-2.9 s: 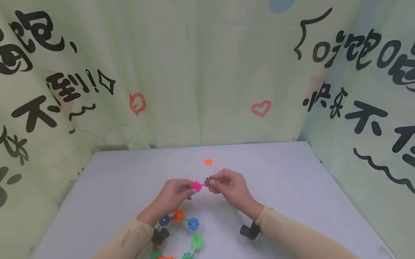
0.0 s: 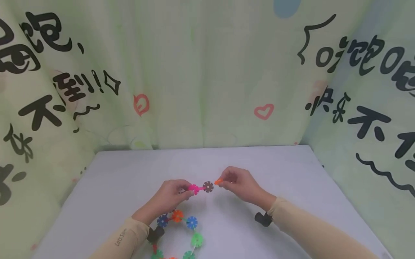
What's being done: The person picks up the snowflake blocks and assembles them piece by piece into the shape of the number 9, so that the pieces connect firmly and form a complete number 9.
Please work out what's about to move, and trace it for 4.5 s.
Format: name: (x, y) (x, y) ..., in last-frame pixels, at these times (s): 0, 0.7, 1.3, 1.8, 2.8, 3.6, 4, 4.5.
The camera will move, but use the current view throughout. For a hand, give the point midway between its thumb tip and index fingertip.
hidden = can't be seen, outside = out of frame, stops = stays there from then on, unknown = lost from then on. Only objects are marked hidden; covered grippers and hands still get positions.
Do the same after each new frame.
right hand: (225, 182) (223, 184) (223, 185) (222, 184) (220, 180) stops

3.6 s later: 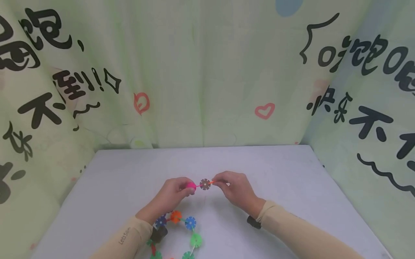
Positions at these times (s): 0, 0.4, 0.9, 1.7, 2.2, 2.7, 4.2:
multicolored snowflake block assembly: (176, 217) (175, 217) (176, 218) (176, 216) (177, 215) (181, 211) (189, 206)
orange snowflake block: (213, 182) (212, 180) (213, 181) (211, 178) (211, 176) (207, 168) (197, 159)
left hand: (202, 189) (201, 189) (202, 189) (199, 187) (198, 185) (194, 180) (192, 174)
right hand: (218, 181) (217, 180) (219, 180) (204, 226) (200, 230) (206, 219) (213, 206)

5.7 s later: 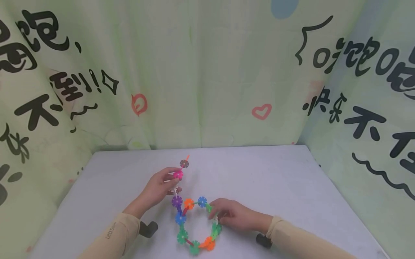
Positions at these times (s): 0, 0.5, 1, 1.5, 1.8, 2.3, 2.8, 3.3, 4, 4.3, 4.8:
multicolored snowflake block assembly: (189, 204) (188, 205) (187, 203) (186, 198) (187, 196) (191, 192) (193, 193) (199, 197) (203, 200) (205, 203) (210, 207)
orange snowflake block: (187, 158) (188, 159) (186, 158) (182, 157) (181, 158) (171, 157) (170, 158) (172, 166) (168, 176) hidden hidden
left hand: (187, 175) (187, 175) (185, 174) (182, 172) (181, 172) (179, 171) (182, 175) (184, 188) (186, 196) (187, 201) (190, 210)
right hand: (221, 217) (221, 223) (222, 216) (221, 207) (219, 197) (225, 185) (228, 184) (231, 180) (232, 178) (231, 177) (228, 176)

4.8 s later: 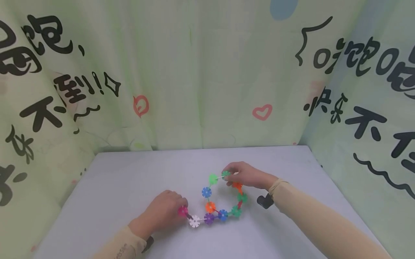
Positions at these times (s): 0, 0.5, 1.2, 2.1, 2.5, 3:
multicolored snowflake block assembly: (211, 207) (215, 209) (219, 213) stops
left hand: (191, 211) (196, 221) (204, 231) (208, 232) (214, 237) (214, 247)
right hand: (229, 177) (231, 176) (228, 178) (227, 177) (222, 176) (220, 180)

